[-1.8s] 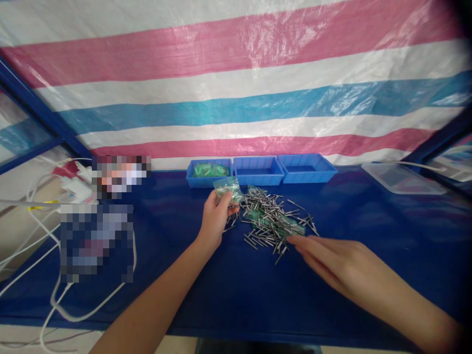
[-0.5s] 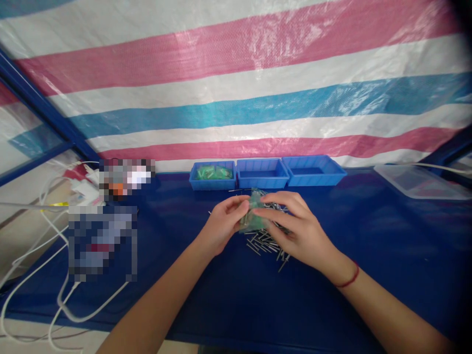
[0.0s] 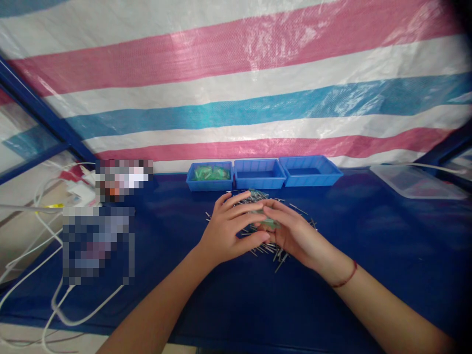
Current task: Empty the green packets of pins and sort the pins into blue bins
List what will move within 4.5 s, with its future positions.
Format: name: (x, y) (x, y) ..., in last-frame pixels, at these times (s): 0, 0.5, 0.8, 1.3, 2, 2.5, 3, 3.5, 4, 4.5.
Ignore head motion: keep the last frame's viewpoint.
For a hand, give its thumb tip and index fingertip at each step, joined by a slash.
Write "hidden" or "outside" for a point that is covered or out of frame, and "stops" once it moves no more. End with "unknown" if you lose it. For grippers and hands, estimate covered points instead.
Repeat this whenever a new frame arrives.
green plastic pin packet: (267, 221) (229, 177) (217, 168) hidden hidden hidden hidden hidden hidden hidden
green plastic pin packet: (293, 235) (293, 235) (293, 235) (293, 235) (293, 217) (295, 207) (268, 214) (257, 218) (245, 208) (255, 213)
left hand: (266, 232)/(270, 218) (222, 176)/(223, 172) (212, 163)/(211, 159) (259, 219)/(261, 206) (266, 241)/(270, 221) (277, 264)/(288, 249) (266, 227)/(263, 230) (245, 202)/(257, 210) (248, 214)/(245, 207) (248, 215)/(246, 199)
right hand: (262, 209)/(259, 207) (268, 207)/(272, 182) (289, 191)/(287, 181) (308, 211)/(299, 205) (295, 223)/(295, 216) (304, 210)/(290, 198) (270, 225)/(266, 210) (273, 219)/(260, 217) (266, 206)/(259, 205) (263, 213)/(267, 203)

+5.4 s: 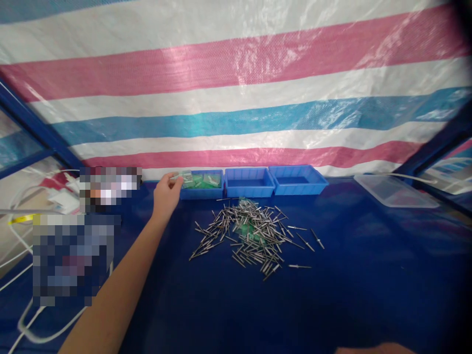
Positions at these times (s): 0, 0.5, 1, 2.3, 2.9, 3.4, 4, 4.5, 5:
green plastic pin packet: (184, 179) (193, 172) (207, 180) hidden hidden hidden hidden hidden hidden
green plastic pin packet: (247, 230) (247, 230) (247, 230) (244, 229) (248, 231) (244, 218) (246, 219) (241, 214) (253, 217)
left hand: (183, 178)/(179, 175) (190, 166)/(191, 162) (205, 183)/(208, 181) (237, 227)/(238, 204) (240, 223)/(237, 206) (242, 221)/(241, 219) (225, 200)/(237, 223) (245, 220)/(245, 223) (237, 224)/(251, 209)

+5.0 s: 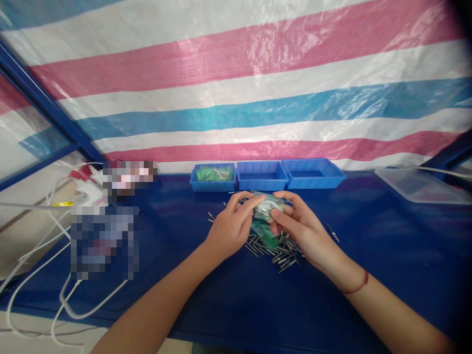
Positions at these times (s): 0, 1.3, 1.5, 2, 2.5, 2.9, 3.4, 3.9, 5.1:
green plastic pin packet: (267, 207) (249, 199) (240, 193) (196, 151) (215, 172) hidden hidden hidden hidden
green plastic pin packet: (265, 233) (265, 233) (265, 233) (265, 233) (265, 233) (265, 233) (265, 229) (264, 228) (267, 216)
left hand: (250, 213)/(265, 199) (248, 200)/(244, 199) (239, 194)/(236, 192) (192, 150)/(184, 145) (214, 164)/(210, 165) (240, 191)/(242, 188) (249, 215)/(251, 212) (254, 221)/(256, 218) (257, 224)/(270, 216)
right hand: (272, 209)/(273, 196) (277, 218)/(267, 210) (276, 219)/(266, 210) (272, 221)/(262, 214) (270, 223)/(260, 215) (273, 217)/(264, 210) (257, 237)/(260, 227) (265, 229)/(264, 233) (267, 215)/(264, 216)

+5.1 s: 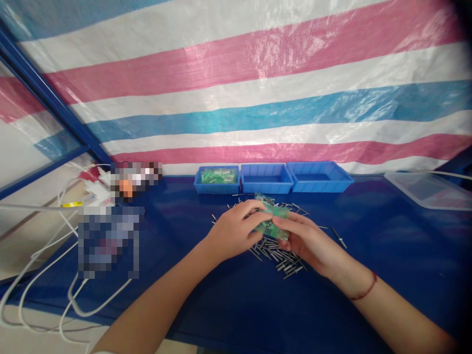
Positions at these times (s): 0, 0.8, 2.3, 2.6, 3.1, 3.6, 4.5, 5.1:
green plastic pin packet: (271, 220) (257, 214) (200, 165) (202, 172) hidden hidden hidden hidden
green plastic pin packet: (262, 200) (262, 200) (262, 200) (262, 200) (262, 200) (262, 200) (259, 204) (257, 217)
left hand: (261, 227)/(274, 220) (260, 210)/(255, 202) (197, 164)/(200, 165) (200, 168)/(197, 163) (219, 178)/(221, 174) (257, 227)/(253, 207) (257, 229)/(255, 211) (258, 221)/(259, 210)
right hand: (272, 219)/(268, 220) (279, 219)/(274, 204) (271, 218)/(267, 219) (273, 219)/(268, 220) (286, 207)/(279, 206) (270, 197)/(270, 201) (263, 200)/(261, 202) (266, 217)/(257, 217)

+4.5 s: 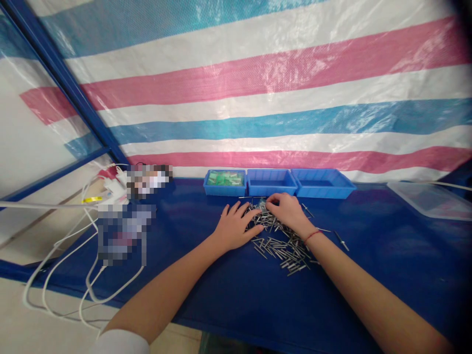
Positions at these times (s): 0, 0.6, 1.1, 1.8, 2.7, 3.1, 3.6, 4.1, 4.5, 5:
green plastic pin packet: (265, 206) (264, 215) (266, 214) (256, 209) (265, 213) (262, 213) (265, 211) (263, 211) (264, 211) (229, 173)
left hand: (263, 228)/(261, 212) (264, 219)/(266, 210) (262, 218)/(261, 217) (255, 204)/(258, 208) (262, 214)/(263, 215) (262, 215)/(257, 220) (263, 214)/(259, 214) (261, 213)/(255, 217) (264, 215)/(257, 216) (226, 172)/(226, 176)
right hand: (269, 202)/(266, 204) (273, 214)/(265, 215) (264, 217)/(263, 216) (273, 215)/(262, 210) (265, 213)/(269, 202) (265, 214)/(267, 209) (265, 214)/(265, 213) (263, 215)/(264, 216) (264, 215)/(265, 216) (271, 208)/(270, 208)

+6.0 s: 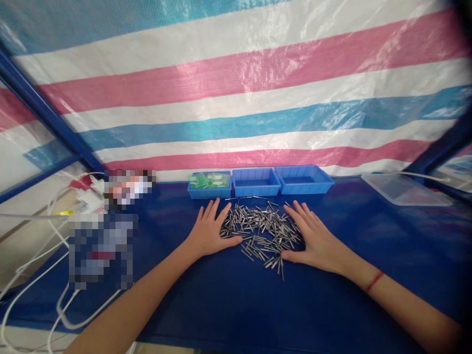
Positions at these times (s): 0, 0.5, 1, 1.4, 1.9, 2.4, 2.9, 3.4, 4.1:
pile of metal pins: (260, 232) (254, 230) (254, 235) (254, 237) (256, 237) (255, 239) (254, 237) (253, 235) (251, 229)
left hand: (241, 242)/(230, 205) (249, 237)/(237, 202) (252, 237)/(241, 203) (255, 236)/(244, 204) (258, 239)/(249, 205) (254, 267)/(259, 217) unknown
right hand: (281, 252)/(284, 207) (265, 233)/(265, 203) (253, 220)/(256, 201) (250, 216)/(253, 200) (250, 218)/(249, 205) (271, 258)/(261, 217) (299, 277)/(286, 218) (264, 252)/(259, 214) (256, 232)/(257, 221)

